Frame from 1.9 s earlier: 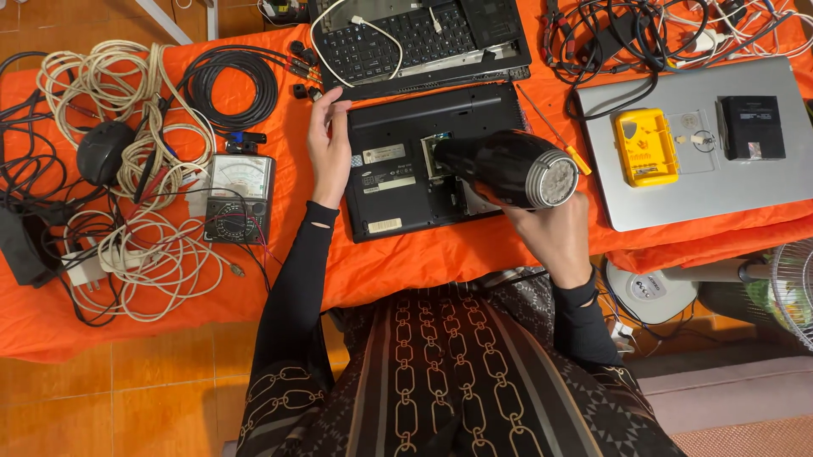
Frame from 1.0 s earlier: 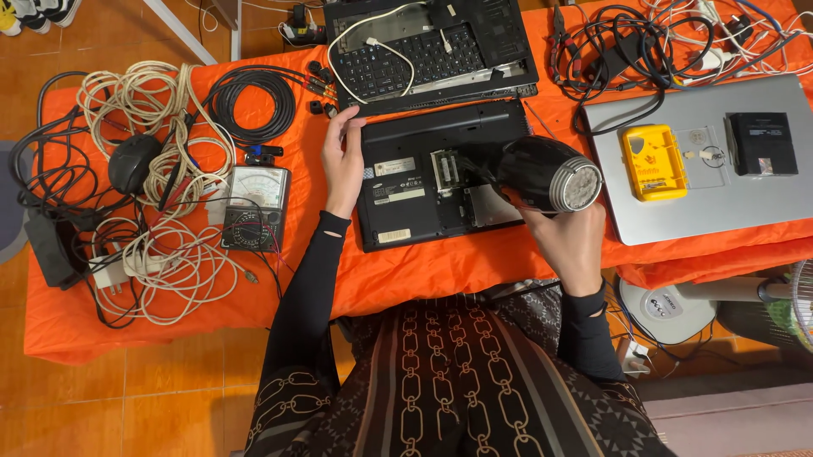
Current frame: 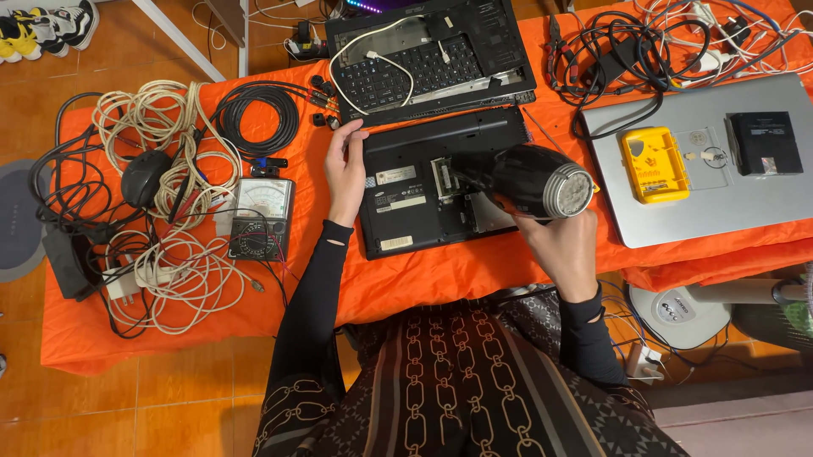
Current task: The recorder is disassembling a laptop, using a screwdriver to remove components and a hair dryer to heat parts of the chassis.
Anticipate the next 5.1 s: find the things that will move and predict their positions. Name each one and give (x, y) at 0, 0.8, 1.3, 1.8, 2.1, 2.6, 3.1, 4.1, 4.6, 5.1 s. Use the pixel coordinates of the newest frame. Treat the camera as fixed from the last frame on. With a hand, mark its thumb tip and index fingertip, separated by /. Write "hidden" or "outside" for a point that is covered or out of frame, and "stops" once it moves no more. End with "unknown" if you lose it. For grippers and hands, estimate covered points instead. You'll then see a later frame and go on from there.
black hair dryer: (526, 180) (524, 198) (537, 200) (536, 211) (545, 215) (551, 221) (552, 229) (543, 237) (555, 236) (617, 222)
right hand: (520, 214)/(519, 192) (508, 221)/(513, 197) (517, 221)/(526, 199) (520, 236)/(526, 211) (529, 241)/(532, 215) (533, 251)/(536, 224) (534, 254)/(535, 228) (532, 261)/(535, 235) (540, 260)/(543, 231) (591, 243)/(599, 214)

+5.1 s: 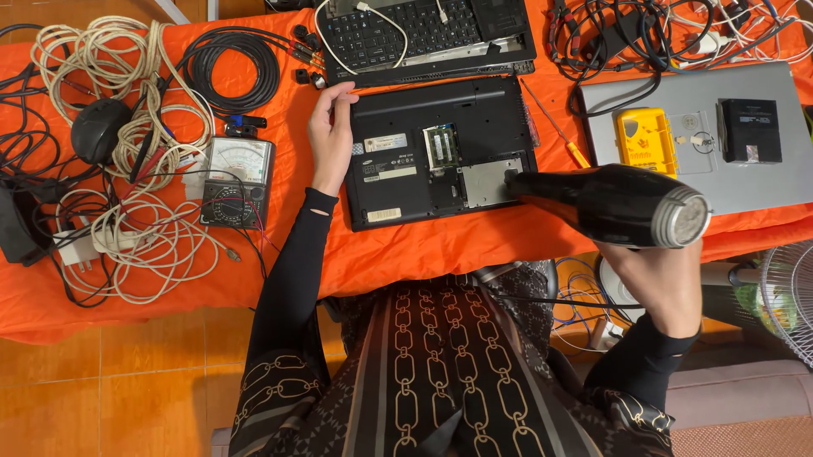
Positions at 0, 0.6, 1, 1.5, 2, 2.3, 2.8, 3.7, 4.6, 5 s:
black hair dryer: (619, 204) (620, 203) (633, 199) (626, 198) (631, 197) (610, 199) (614, 200) (627, 191) stops
right hand: (590, 225)/(601, 196) (590, 223)/(607, 192) (602, 219)/(622, 190) (598, 219)/(615, 192) (603, 220)/(621, 191) (590, 224)/(607, 195) (589, 222)/(608, 192) stops

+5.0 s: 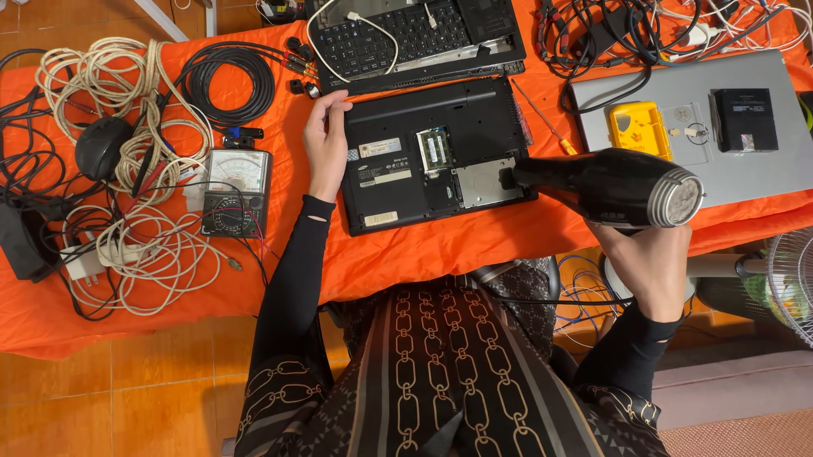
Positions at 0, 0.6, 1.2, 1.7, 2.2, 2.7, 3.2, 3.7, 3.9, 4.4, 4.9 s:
black hair dryer: (617, 187) (613, 189) (616, 187) (605, 192) (622, 192) (618, 192) (623, 195) (627, 195) (633, 192) stops

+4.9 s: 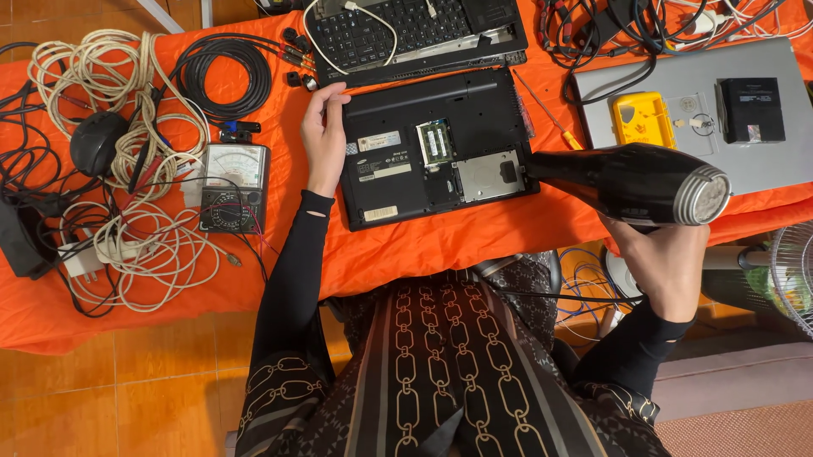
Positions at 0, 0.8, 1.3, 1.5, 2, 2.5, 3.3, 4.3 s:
black hair dryer: (636, 184) (609, 167) (528, 174) (535, 160) (537, 160) (542, 163) (545, 160) (533, 154)
right hand: (602, 209)/(621, 184) (583, 196)/(598, 167) (516, 201)/(519, 164) (514, 188)/(516, 157) (518, 193)/(522, 161) (520, 190)/(525, 158) (524, 189)/(528, 158) (512, 184)/(516, 156)

